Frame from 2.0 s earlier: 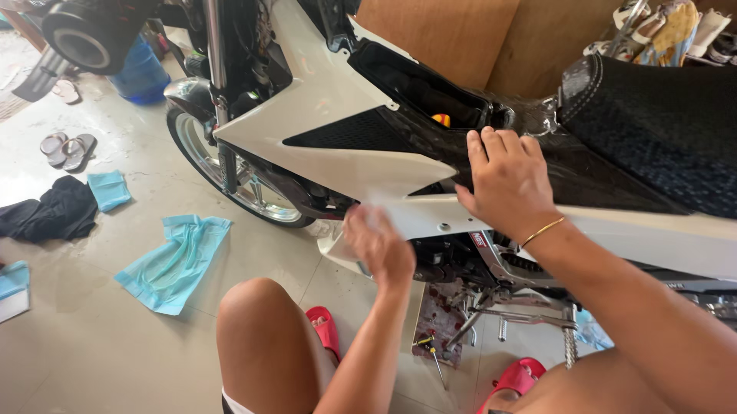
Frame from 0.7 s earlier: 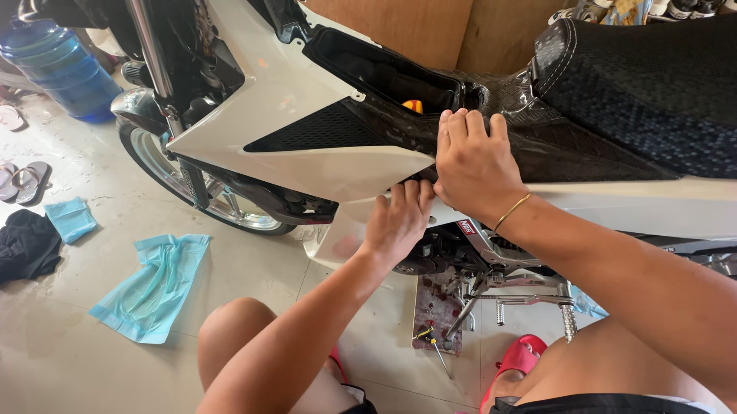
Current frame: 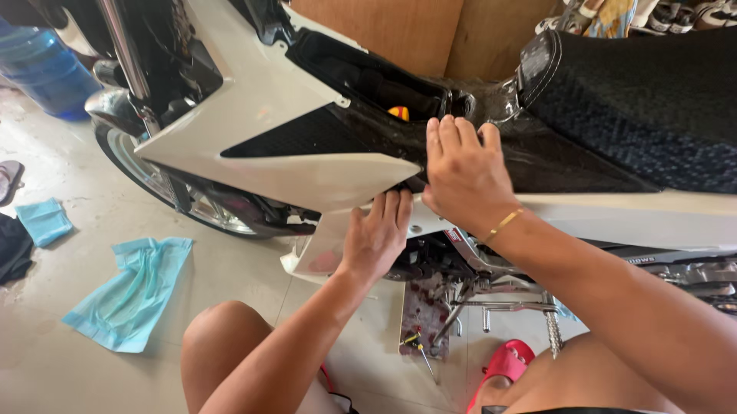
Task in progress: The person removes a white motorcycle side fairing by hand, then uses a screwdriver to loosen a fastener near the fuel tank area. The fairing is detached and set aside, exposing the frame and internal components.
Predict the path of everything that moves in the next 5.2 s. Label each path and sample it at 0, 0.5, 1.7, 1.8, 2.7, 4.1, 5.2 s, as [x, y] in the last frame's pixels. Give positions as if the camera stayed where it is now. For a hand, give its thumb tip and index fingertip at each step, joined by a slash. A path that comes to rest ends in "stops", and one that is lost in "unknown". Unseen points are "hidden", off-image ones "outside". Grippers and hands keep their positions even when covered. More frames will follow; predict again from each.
right hand: [434, 181]/[437, 119] [495, 223]/[482, 227] [460, 236]/[454, 242] [461, 238]/[454, 237] [468, 234]/[457, 239] [501, 226]/[499, 208] [493, 223]/[492, 206]

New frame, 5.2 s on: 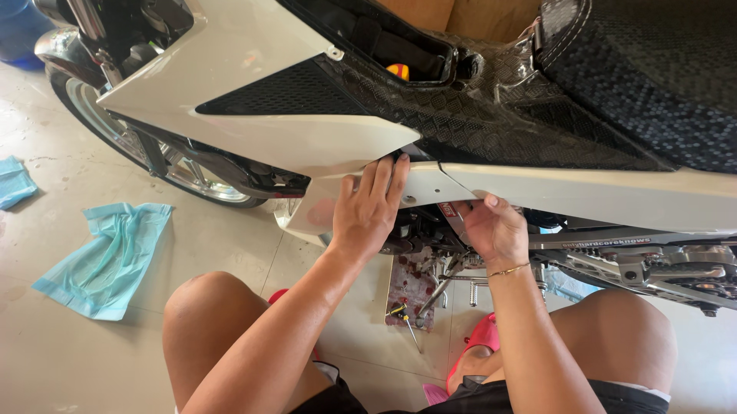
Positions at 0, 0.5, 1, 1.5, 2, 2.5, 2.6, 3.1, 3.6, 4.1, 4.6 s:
left hand: [388, 191]/[401, 154] [388, 193]/[402, 157] [385, 191]/[401, 156] [386, 192]/[402, 156] [387, 192]/[402, 156] [390, 194]/[403, 157] [390, 192]/[402, 156] [385, 192]/[403, 155] [387, 194]/[402, 158] [388, 192]/[401, 156] [400, 207]/[402, 157]
right hand: [489, 197]/[489, 180] [501, 195]/[492, 173] [509, 190]/[501, 178] [515, 193]/[501, 173] [520, 199]/[493, 165] [523, 196]/[492, 163] [526, 197]/[497, 160] [523, 188]/[494, 186] [528, 193]/[497, 178] [494, 195]/[489, 189] [494, 191]/[477, 197]

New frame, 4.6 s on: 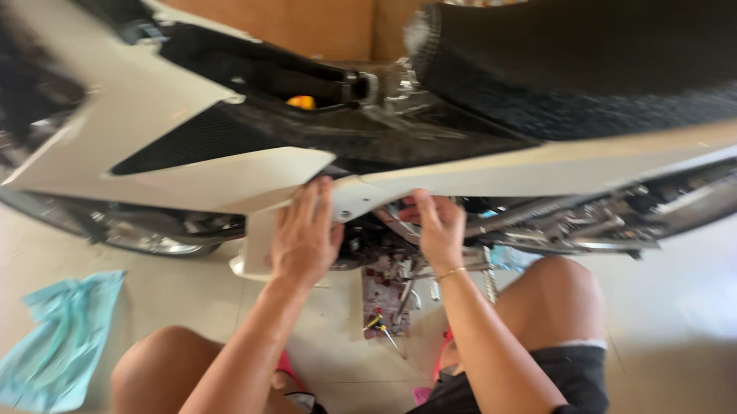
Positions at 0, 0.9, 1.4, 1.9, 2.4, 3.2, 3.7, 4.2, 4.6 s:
white motorcycle side fairing with black mesh: [205, 181] [220, 188] [220, 188] [220, 188] [220, 188] [220, 188] [220, 188] [233, 191] [246, 183]
left hand: [339, 224]/[327, 177] [377, 233]/[360, 204] [313, 215]/[314, 201] outside/[223, 401] [270, 393]/[266, 401] [254, 382]/[248, 379] [208, 165]/[59, 100] [195, 158]/[106, 124] [195, 163]/[111, 130]
right hand: [422, 191]/[411, 199] [371, 226]/[371, 214] [360, 314]/[337, 263] outside/[330, 396] [304, 365]/[319, 390] [327, 388]/[344, 369] [275, 140]/[267, 83] [267, 130]/[262, 80] [199, 65]/[204, 22]

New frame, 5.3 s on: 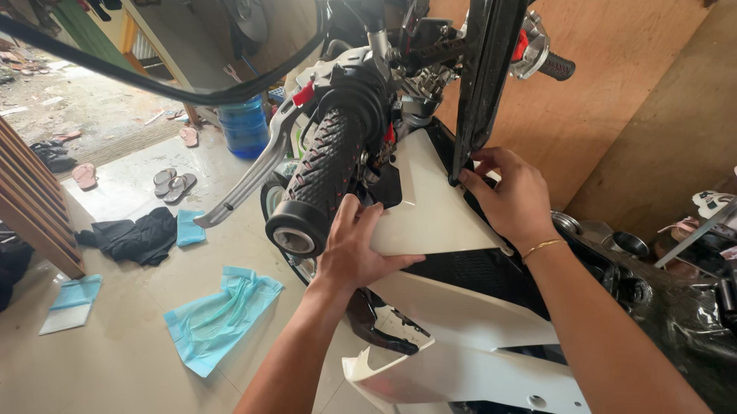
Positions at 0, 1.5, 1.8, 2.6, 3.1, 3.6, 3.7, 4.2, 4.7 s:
white motorcycle side fairing with black mesh: [443, 297] [450, 292] [449, 289] [431, 272] stops
left hand: [418, 262]/[379, 208] [423, 253]/[392, 204] [422, 249]/[391, 201] [478, 347]/[420, 311] [473, 327]/[442, 316] [464, 330]/[438, 326] [462, 329]/[432, 331] [461, 331]/[438, 321] [439, 329]/[420, 313]
right hand: [466, 178]/[478, 161] [577, 273]/[575, 255] [574, 281]/[580, 253] [564, 350]/[596, 282] [575, 341]/[600, 286] [574, 348]/[603, 288] [574, 349]/[602, 288] [578, 346]/[604, 287] [582, 357]/[607, 297]

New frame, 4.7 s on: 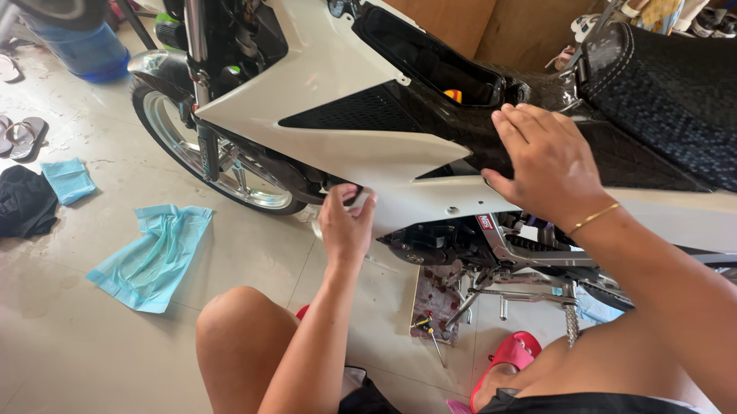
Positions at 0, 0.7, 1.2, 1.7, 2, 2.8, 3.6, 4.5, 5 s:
left hand: [372, 197]/[352, 190] [453, 169]/[455, 180] [445, 171]/[450, 176] [445, 172]/[449, 179] [443, 175]/[445, 182] [447, 168]/[446, 184] [441, 168]/[439, 182] [466, 169]/[449, 202] [465, 171]/[444, 206]
right hand: [487, 172]/[498, 111] [478, 175]/[500, 106] [490, 170]/[503, 108] [487, 175]/[499, 112] [485, 174]/[499, 112] [532, 220]/[542, 146] [558, 200]/[543, 161] [534, 193]/[526, 159] [541, 200]/[526, 165]

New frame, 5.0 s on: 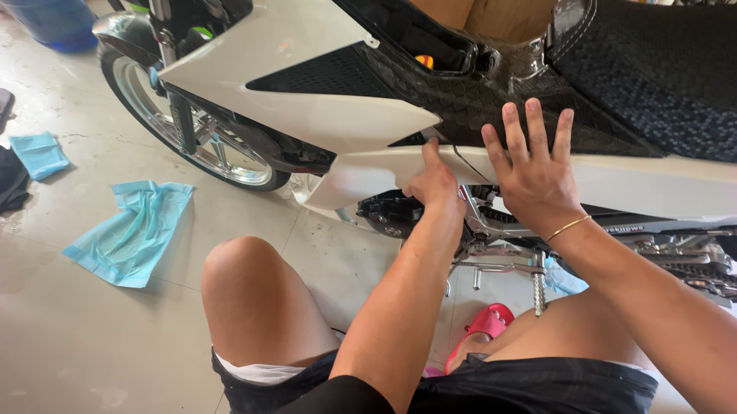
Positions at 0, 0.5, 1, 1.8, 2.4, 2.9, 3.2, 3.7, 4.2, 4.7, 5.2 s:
left hand: [433, 138]/[417, 177] [430, 136]/[414, 177] [470, 192]/[464, 187] [461, 186]/[464, 174] [450, 182]/[459, 169] [445, 176]/[460, 173] [442, 175]/[448, 178] [445, 172]/[455, 175] [457, 178]/[468, 178] [456, 172]/[470, 185] [447, 169]/[464, 175]
right hand: [504, 163]/[490, 128] [506, 163]/[488, 127] [498, 163]/[493, 126] [494, 170]/[486, 129] [489, 208]/[491, 167] [517, 202]/[508, 183] [504, 189]/[503, 179] [515, 190]/[503, 170] [530, 190]/[511, 169] [537, 188]/[497, 173] [539, 188]/[508, 170]

